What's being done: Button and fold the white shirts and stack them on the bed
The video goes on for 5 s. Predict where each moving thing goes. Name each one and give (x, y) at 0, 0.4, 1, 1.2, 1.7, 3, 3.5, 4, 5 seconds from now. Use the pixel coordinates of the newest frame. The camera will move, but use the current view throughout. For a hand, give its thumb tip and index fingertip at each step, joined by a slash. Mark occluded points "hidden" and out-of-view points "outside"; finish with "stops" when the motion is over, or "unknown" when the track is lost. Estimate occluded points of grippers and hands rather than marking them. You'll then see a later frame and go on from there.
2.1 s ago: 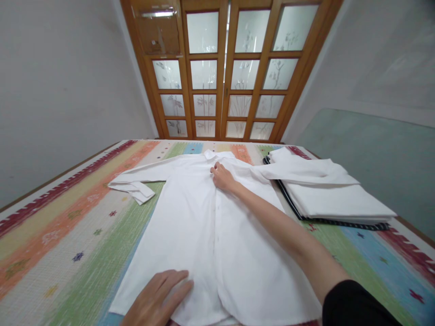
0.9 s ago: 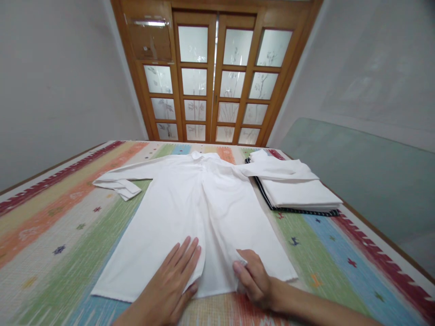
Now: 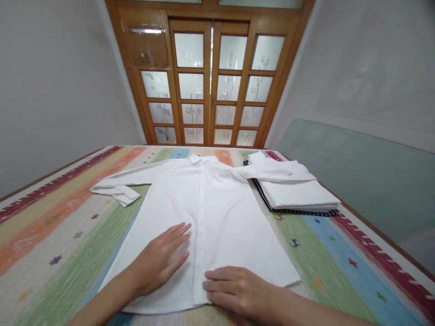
white long-sleeved button-up shirt: (201, 219) (201, 220) (201, 214) (202, 213) (203, 208) stops
left hand: (183, 257)/(193, 239) (204, 193)/(202, 185) (203, 182)/(204, 179) stops
right hand: (222, 313)/(204, 309) (221, 318)/(202, 324) (220, 278)/(214, 287) (209, 199)/(203, 200) (203, 166)/(197, 165) (203, 161)/(200, 159) (207, 167)/(200, 161) (210, 167)/(201, 162) (207, 157)/(208, 157)

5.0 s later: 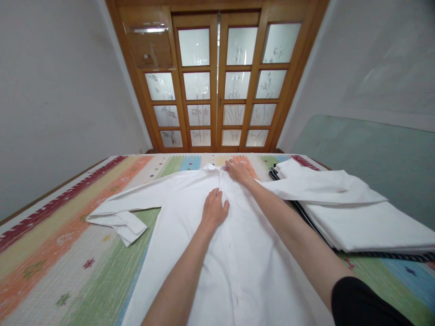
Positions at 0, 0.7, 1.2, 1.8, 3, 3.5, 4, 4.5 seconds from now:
right hand: (225, 168)/(226, 167) (216, 172)/(216, 172) (219, 166)/(215, 164) (233, 172)/(227, 162) (236, 174)/(242, 172) (243, 169)/(244, 168) (246, 167)/(245, 167) (243, 169)/(242, 172)

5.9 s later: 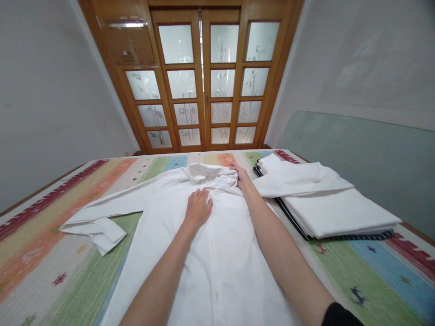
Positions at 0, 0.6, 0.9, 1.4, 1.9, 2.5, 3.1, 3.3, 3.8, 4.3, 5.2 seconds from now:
right hand: (229, 167)/(230, 165) (228, 168)/(228, 166) (227, 172)/(228, 166) (224, 165)/(221, 163) (219, 171)/(215, 170) (215, 169)/(210, 166) (212, 161)/(206, 162) (230, 173)/(218, 174) (215, 164)/(215, 164) (211, 171)/(210, 167) unknown

